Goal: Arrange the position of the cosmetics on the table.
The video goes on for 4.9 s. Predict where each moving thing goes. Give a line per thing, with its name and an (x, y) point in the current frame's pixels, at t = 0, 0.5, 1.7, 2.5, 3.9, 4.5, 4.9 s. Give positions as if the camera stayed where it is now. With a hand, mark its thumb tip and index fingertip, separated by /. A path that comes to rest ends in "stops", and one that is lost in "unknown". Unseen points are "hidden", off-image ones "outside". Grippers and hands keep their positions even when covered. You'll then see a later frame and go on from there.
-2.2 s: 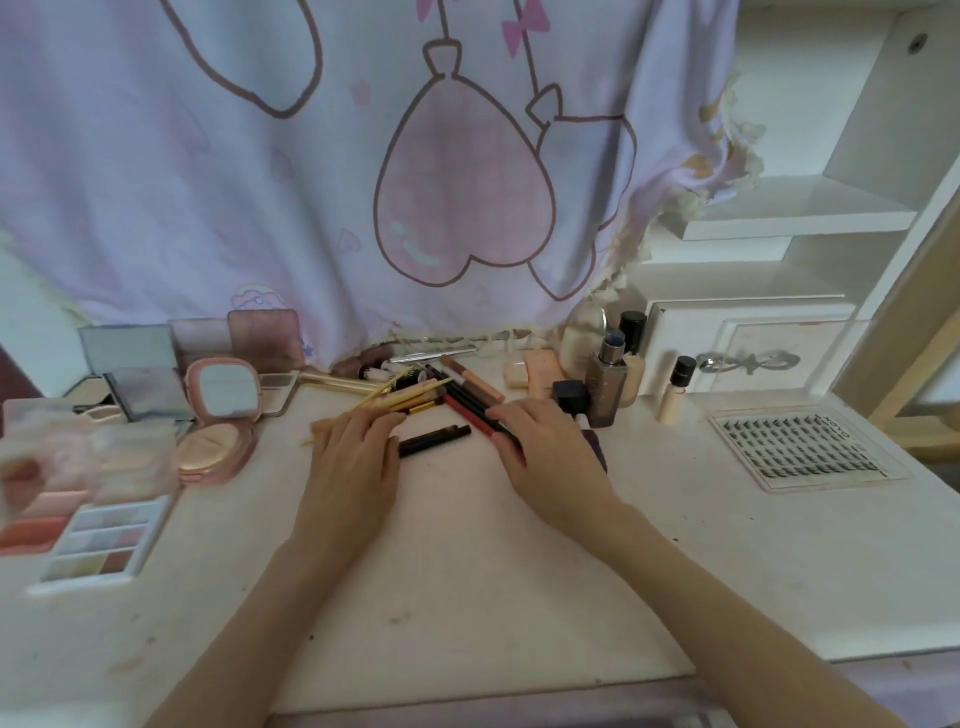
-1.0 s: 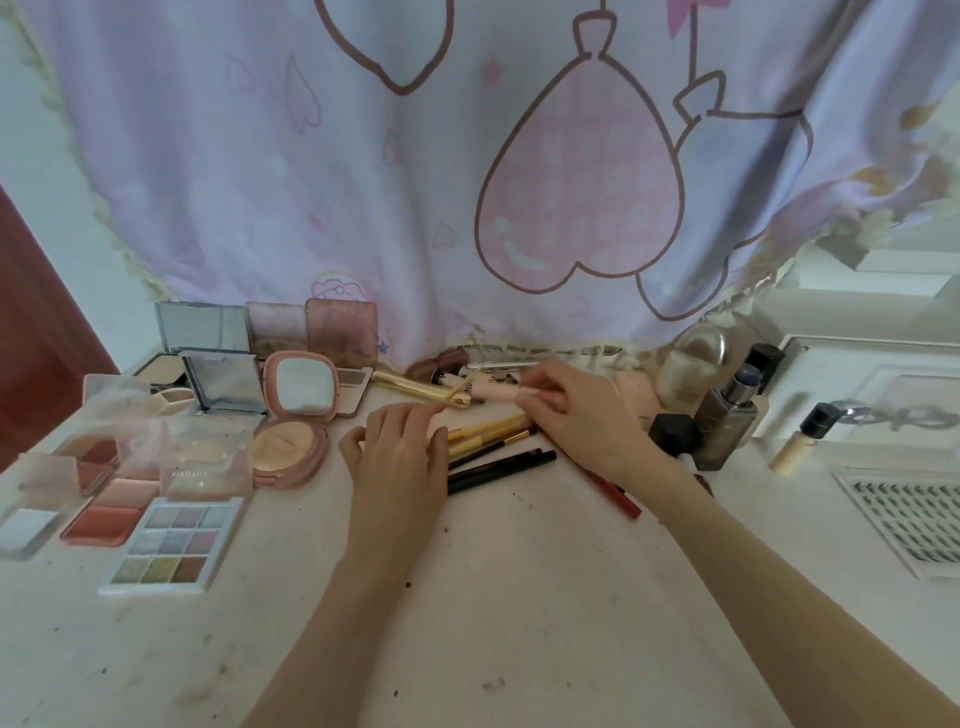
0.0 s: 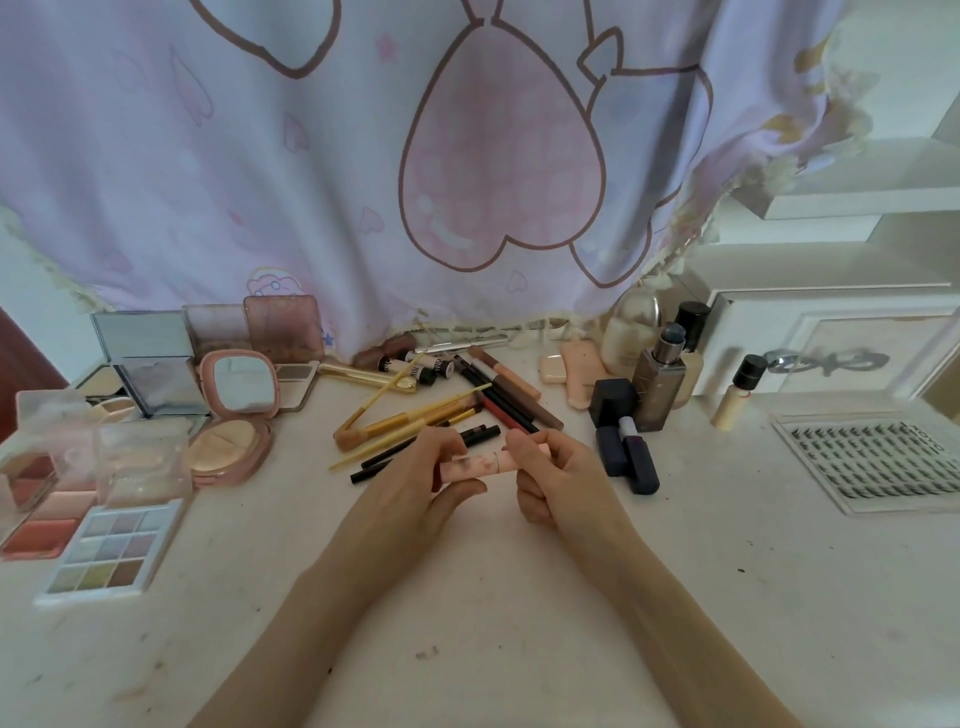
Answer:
pale pink cosmetic tube: (487, 464) (483, 459) (471, 476) (698, 467) (678, 471) stops
left hand: (488, 485)/(469, 465) (491, 483)/(474, 458) (446, 441)/(440, 488) (701, 450)/(677, 455) (674, 480)/(667, 462) (435, 439)/(440, 422) (435, 456)/(432, 436)
right hand: (505, 431)/(500, 454) (504, 429)/(502, 445) (459, 499)/(471, 451) (703, 453)/(706, 468) (685, 475)/(673, 453) (548, 400)/(540, 392) (516, 372)/(521, 377)

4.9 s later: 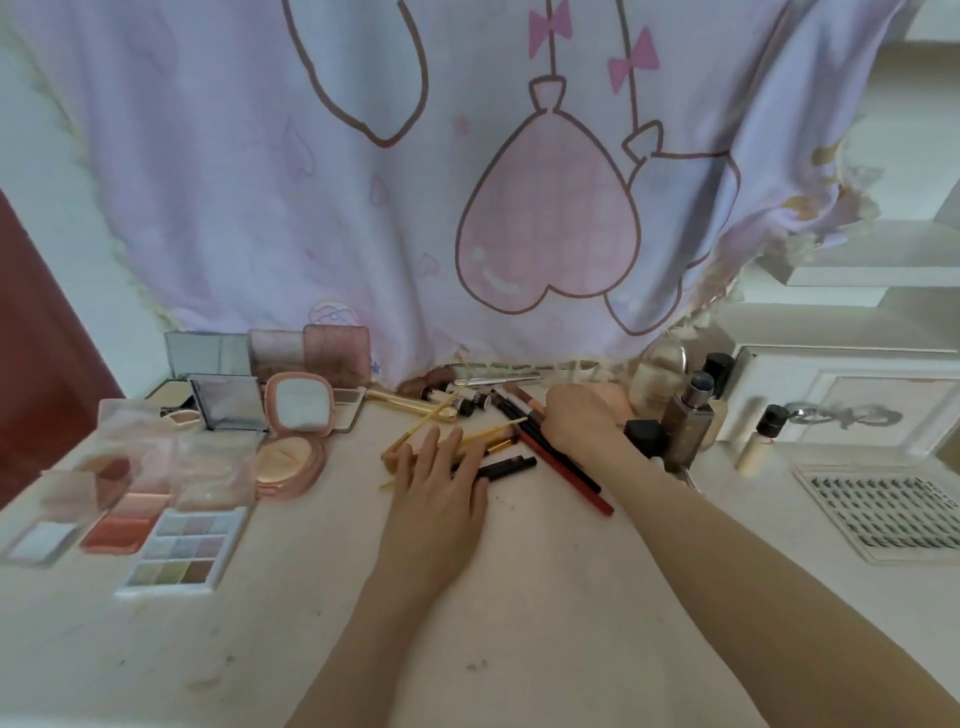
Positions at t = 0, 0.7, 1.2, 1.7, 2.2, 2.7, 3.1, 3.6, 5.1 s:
peach lip gloss with rose-brown cap: (525, 398) (509, 438) (517, 500) (525, 493) (524, 491) (520, 491) (537, 451) (795, 440) (743, 424)
left hand: (476, 482)/(470, 463) (476, 444)/(457, 382) (487, 458)/(487, 498) (486, 458)/(509, 478) (486, 464)/(485, 481) (499, 470)/(505, 456) (512, 476)/(516, 459) (549, 540)/(552, 493) (561, 542)/(564, 486)
right hand: (550, 408)/(553, 413) (513, 456)/(522, 459) (527, 502)/(514, 508) (534, 494)/(528, 495) (535, 501)/(531, 494) (531, 510)/(530, 503) (546, 488)/(548, 481) (771, 469)/(769, 465) (560, 416)/(563, 414)

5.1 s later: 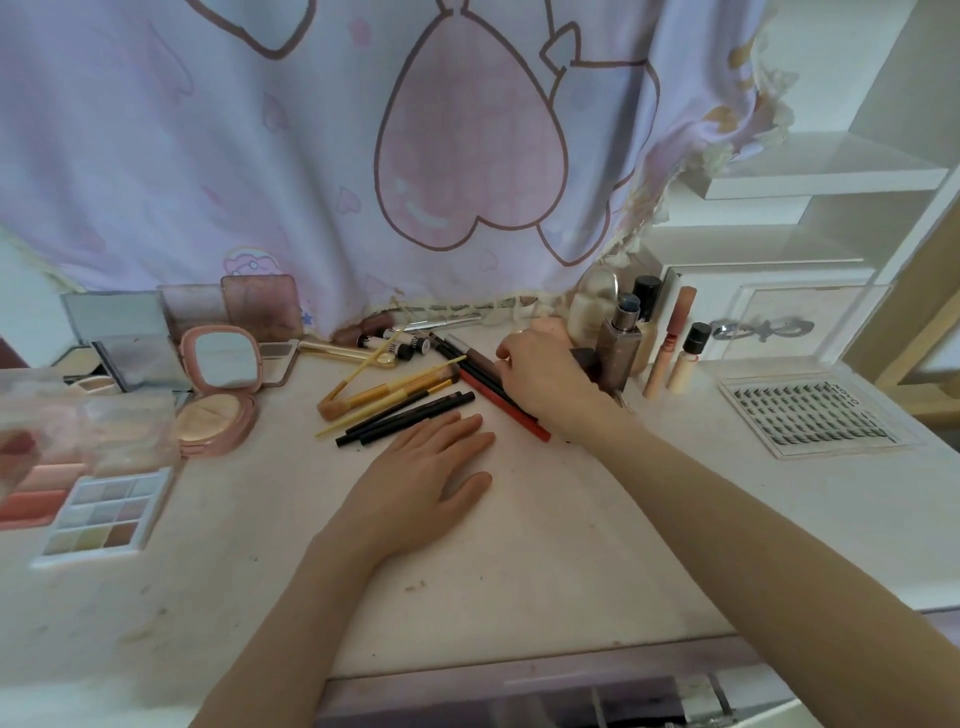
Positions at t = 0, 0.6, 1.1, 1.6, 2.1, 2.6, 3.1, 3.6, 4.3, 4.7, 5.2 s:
brown lip gloss with silver cap: (480, 359) (473, 354) (473, 433) (489, 441) (503, 444) (508, 450) (511, 453) (737, 348) (728, 334) stops
left hand: (495, 467)/(500, 416) (476, 451)/(492, 421) (441, 407)/(456, 405) (456, 426)/(461, 423) (468, 446)/(471, 428) (467, 440)/(468, 439) (455, 406)/(456, 440) (496, 476)/(503, 420) (501, 475)/(506, 422) (501, 474)/(506, 422) (477, 449)/(487, 438)
right hand: (495, 350)/(501, 349) (490, 367)/(491, 366) (485, 436)/(471, 461) (494, 453)/(497, 454) (515, 447)/(509, 453) (527, 455)/(516, 455) (533, 462)/(519, 451) (716, 376)/(708, 367) (714, 368)/(709, 357) (718, 374)/(731, 361) (511, 368)/(502, 360)

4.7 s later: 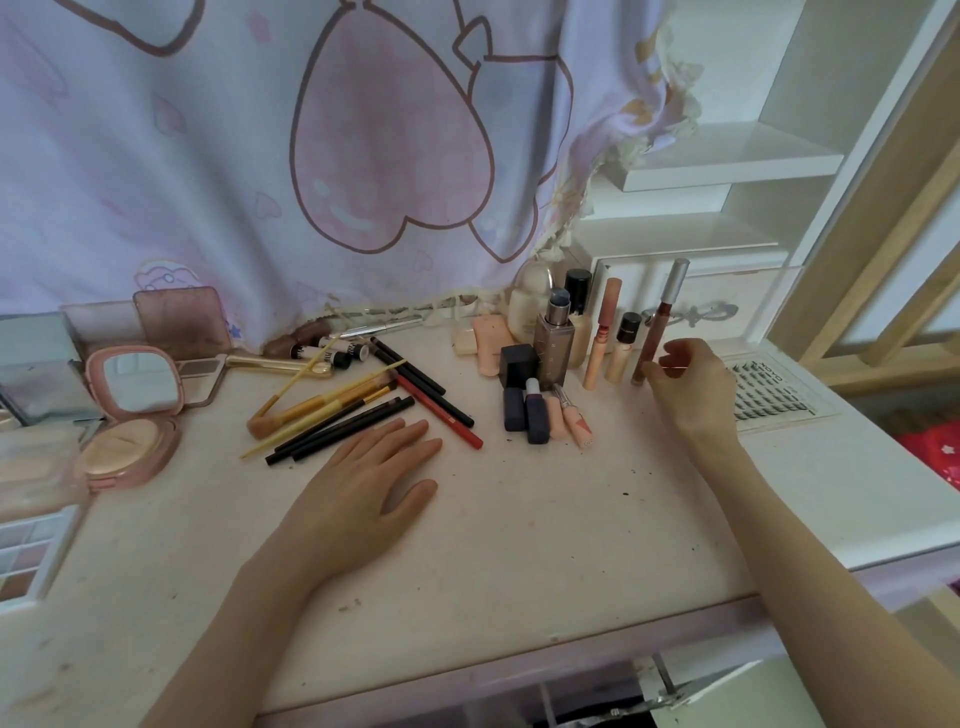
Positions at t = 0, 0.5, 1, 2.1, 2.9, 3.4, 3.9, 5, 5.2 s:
small white bottle with black ends: (346, 345) (346, 345) (339, 343) (390, 435) (411, 427) (401, 424) (373, 457) (524, 372) (614, 359)
left hand: (434, 481)/(447, 425) (416, 456)/(428, 443) (346, 443)/(347, 431) (342, 414)/(354, 432) (393, 423)/(390, 443) (367, 415)/(355, 408) (319, 393)/(322, 420) (376, 424)/(376, 403) (413, 461)/(420, 440)
right hand: (653, 362)/(666, 348) (448, 371)/(439, 362) (352, 336)/(349, 321) (406, 398)/(426, 447) (429, 393)/(428, 441) (425, 413)/(411, 415) (389, 472)/(376, 442) (518, 398)/(519, 383) (599, 384)/(602, 377)

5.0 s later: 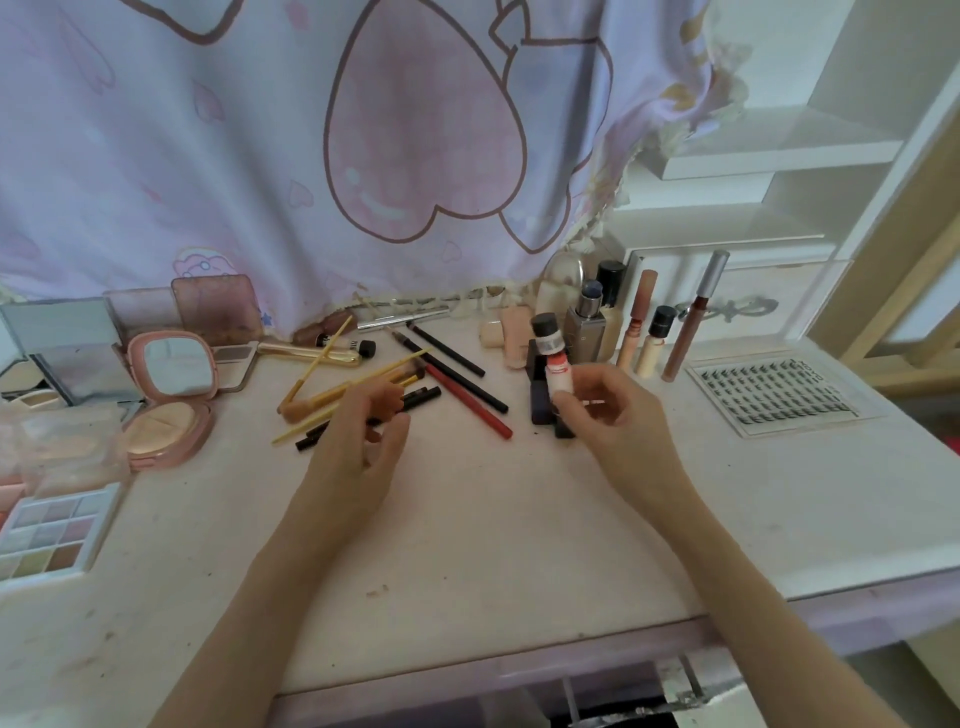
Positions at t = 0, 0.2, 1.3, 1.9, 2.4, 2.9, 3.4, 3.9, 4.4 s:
small white bottle with black ends: (557, 365) (648, 354) (642, 368) stops
small white bottle with black ends: (350, 345) (350, 345) (350, 345) (350, 345) (364, 338) (425, 404) (415, 426) (430, 416) (438, 425)
left hand: (406, 413)/(406, 393) (442, 451)/(449, 430) (463, 480)/(470, 413) (447, 458)/(465, 416) (445, 456)/(460, 418) (416, 414)/(410, 391) (377, 395)/(378, 422) (425, 400)/(417, 394) (453, 446)/(429, 407)
right hand: (550, 391)/(551, 375) (633, 380)/(636, 372) (612, 389)/(611, 370) (375, 334)/(374, 323) (377, 333)/(378, 330) (446, 376)/(439, 409) (433, 402)/(433, 450) (445, 401)/(451, 422) (463, 407)/(446, 401)

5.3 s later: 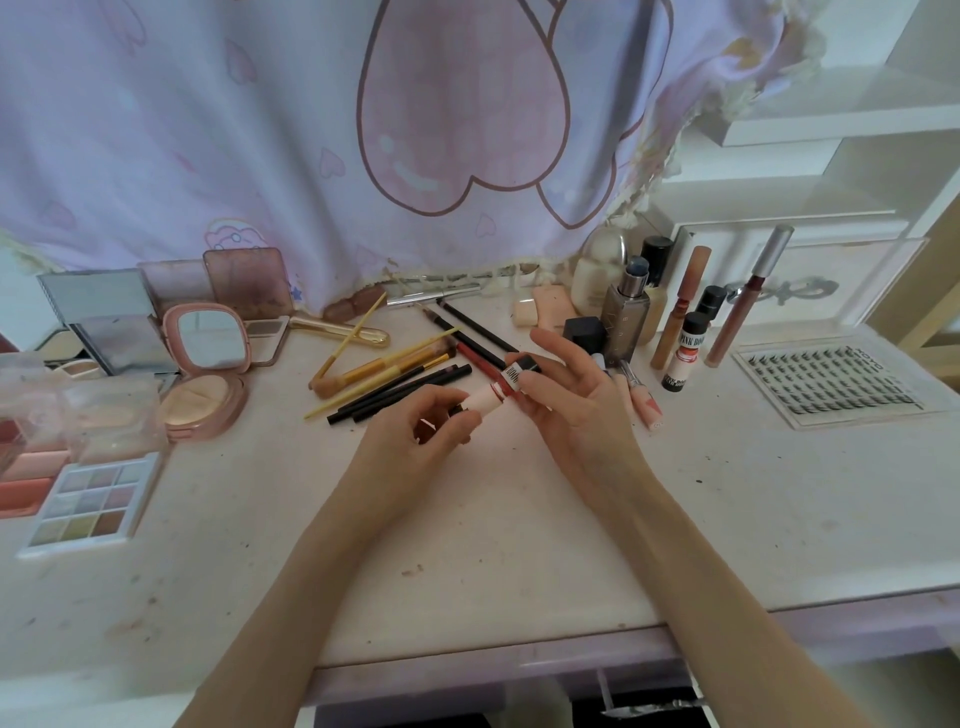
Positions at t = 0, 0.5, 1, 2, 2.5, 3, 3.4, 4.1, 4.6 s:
small white bottle with black ends: (494, 390) (482, 375) (489, 380) (719, 355) stops
gold mascara tube: (339, 330) (339, 330) (339, 330) (339, 330) (339, 330) (339, 330) (338, 329) (434, 270) (454, 382)
left hand: (481, 412)/(483, 399) (463, 397)/(478, 391) (470, 404)/(481, 401) (501, 453)/(510, 389) (510, 456)/(514, 391) (369, 395)/(366, 370) (388, 402)/(376, 392) (383, 385)/(367, 347) (444, 398)/(435, 377)
right hand: (515, 379)/(521, 334) (514, 375)/(520, 335) (474, 398)/(475, 383) (708, 360)/(710, 363) (719, 388)/(724, 373) (447, 338)/(436, 319) (365, 329)/(384, 326) (463, 255)/(465, 252) (497, 347)/(488, 373)

